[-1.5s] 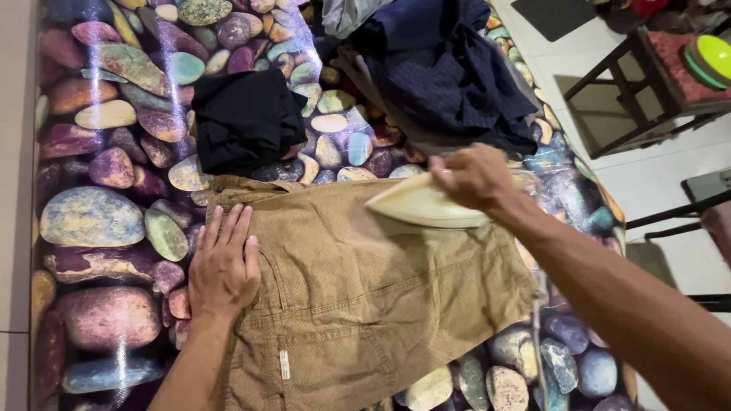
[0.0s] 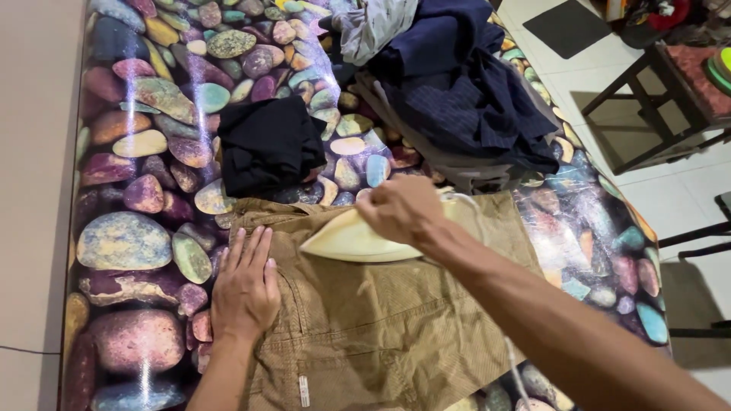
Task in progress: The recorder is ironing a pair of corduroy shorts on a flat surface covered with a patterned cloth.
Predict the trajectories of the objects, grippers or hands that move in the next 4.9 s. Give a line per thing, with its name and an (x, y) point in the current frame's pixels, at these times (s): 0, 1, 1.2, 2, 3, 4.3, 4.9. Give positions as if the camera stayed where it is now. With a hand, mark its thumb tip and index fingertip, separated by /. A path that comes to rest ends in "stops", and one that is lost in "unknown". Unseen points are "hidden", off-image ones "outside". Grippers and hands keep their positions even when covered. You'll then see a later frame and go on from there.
cream electric iron: (365, 239) (486, 220) (494, 220) (418, 227) (462, 231) (356, 238) (405, 233)
left hand: (269, 263)/(263, 230) (276, 265)/(267, 228) (274, 265)/(265, 229) (276, 266)/(267, 231) (294, 284)/(276, 237) (307, 297)/(256, 229) (305, 309)/(255, 229)
right hand: (364, 195)/(377, 220) (491, 211)/(507, 205) (514, 210)/(509, 199) (427, 214)/(428, 202) (477, 218)/(472, 207) (368, 221)/(379, 217) (411, 221)/(422, 217)

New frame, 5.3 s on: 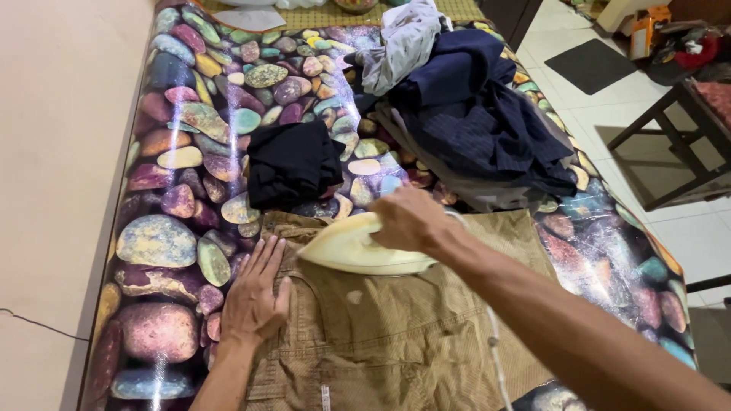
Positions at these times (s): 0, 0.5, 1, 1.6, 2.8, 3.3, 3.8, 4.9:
cream electric iron: (363, 248) (423, 245) (394, 248) (365, 263) (445, 267) (436, 276) (463, 272) (496, 270)
left hand: (287, 280)/(276, 239) (274, 272)/(269, 240) (270, 276)/(265, 242) (269, 271)/(268, 239) (277, 272)/(268, 240) stops
right hand: (377, 232)/(394, 232) (430, 236)/(432, 221) (400, 238)/(409, 230) (378, 249)/(390, 244) (462, 253)/(458, 243) (448, 266)/(444, 252) (483, 259)/(476, 247) (518, 257)/(515, 251)

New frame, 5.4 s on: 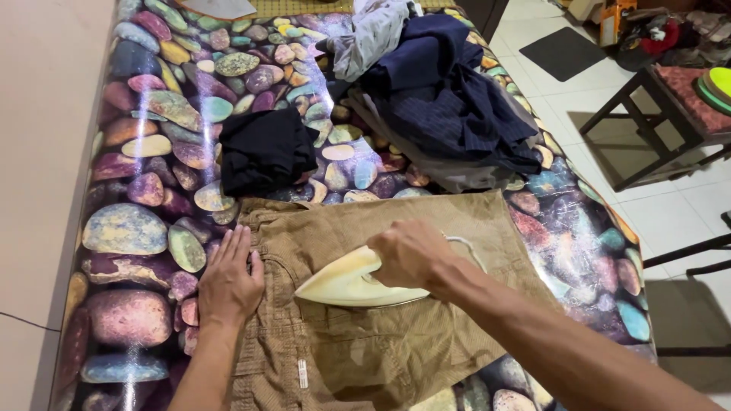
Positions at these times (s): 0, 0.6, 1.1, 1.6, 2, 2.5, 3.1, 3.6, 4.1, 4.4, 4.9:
cream electric iron: (361, 282) (453, 269) (398, 289) (451, 290) (389, 310) (473, 293) (427, 317) (450, 310) (414, 325) (482, 304) (407, 349)
left hand: (253, 252)/(243, 225) (255, 253)/(245, 226) (255, 254)/(243, 227) (256, 253)/(246, 226) (253, 253)/(243, 225) (257, 254)/(245, 225) (258, 255)/(247, 227) (263, 264)/(250, 238) (259, 289)/(242, 258) (262, 296)/(244, 264) (261, 294)/(249, 269)
right hand: (380, 256)/(390, 263) (468, 258)/(463, 244) (407, 279)/(399, 262) (470, 279)/(471, 270) (400, 300)/(410, 295) (496, 283)/(493, 276) (449, 307)/(451, 304) (462, 306)/(470, 296) (426, 316)/(434, 311) (501, 299)/(493, 282) (422, 339)/(443, 339)

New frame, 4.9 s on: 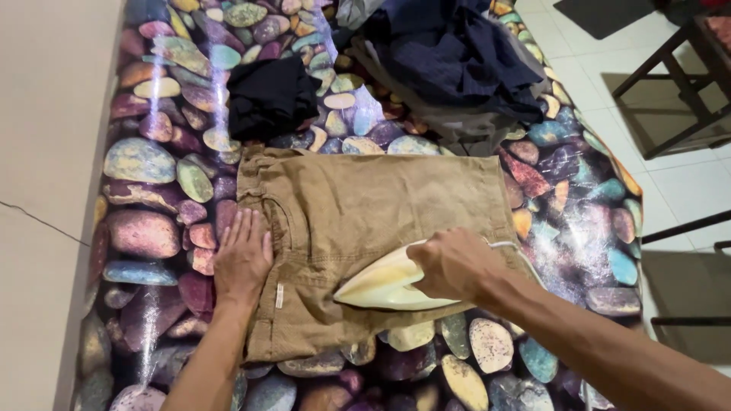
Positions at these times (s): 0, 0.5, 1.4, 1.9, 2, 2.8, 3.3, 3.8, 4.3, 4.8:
cream electric iron: (397, 282) (398, 216) (323, 246) (309, 258) (311, 234) (310, 202) (294, 249) (286, 222) (277, 195) (286, 233)
left hand: (267, 233)/(257, 211) (416, 191)/(422, 224) (310, 201)/(318, 223) (297, 212)/(304, 249) (299, 185)/(309, 222) (301, 153)/(304, 198) (282, 203)/(285, 245) (274, 179)/(279, 216) (265, 154)/(268, 185) (279, 194)/(275, 231)
right hand: (412, 274)/(432, 274) (411, 222)/(415, 218) (452, 228)/(461, 187) (449, 223)/(459, 183) (439, 217)/(450, 180) (425, 213)/(429, 172) (420, 212)/(426, 170) stops

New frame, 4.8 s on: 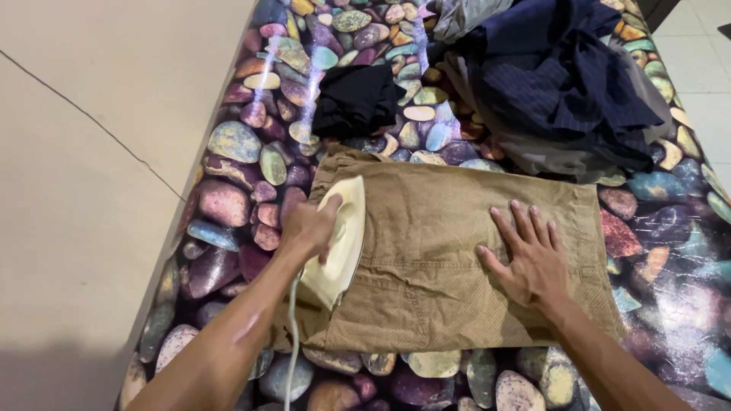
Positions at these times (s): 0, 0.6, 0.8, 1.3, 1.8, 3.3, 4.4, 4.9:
cream electric iron: (337, 242) (333, 271) (339, 241) (329, 274) (332, 220) (348, 212) (364, 264) (390, 233)
left hand: (338, 204)/(326, 238) (335, 222)/(326, 263) (339, 199)/(333, 236) (333, 222)/(324, 270) (327, 184)/(326, 218) (342, 167)/(345, 200) (362, 220)/(359, 258) (388, 191)/(389, 223)
right hand: (478, 254)/(494, 209) (476, 243)/(498, 212) (468, 242)/(495, 204) stops

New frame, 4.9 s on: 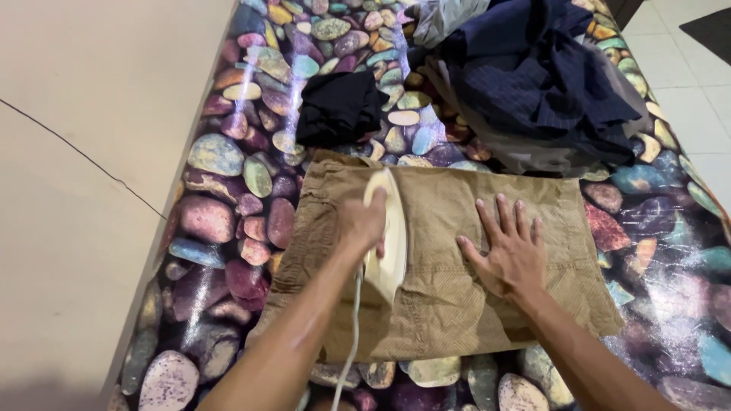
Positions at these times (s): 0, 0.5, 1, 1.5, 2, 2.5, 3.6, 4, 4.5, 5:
cream electric iron: (385, 234) (391, 225) (387, 222) (395, 235) (431, 218) (467, 241) (622, 167) (646, 184) (650, 201) (645, 204)
left hand: (381, 192)/(383, 224) (386, 184)/(385, 216) (381, 176)/(380, 212) (390, 193)/(389, 232) (417, 177)/(430, 209) (409, 207)/(398, 213) (283, 199)/(270, 225) (289, 200)/(270, 219) (290, 205)/(277, 222) (301, 227)/(269, 209)
right hand: (462, 240)/(483, 198) (474, 235)/(486, 198) (419, 228)/(423, 196) (499, 231)/(514, 192) (486, 210)/(489, 213) (471, 199)/(468, 212) (622, 181)/(632, 181) (630, 199)/(657, 200) (631, 225)/(654, 221) (598, 249)/(613, 242)

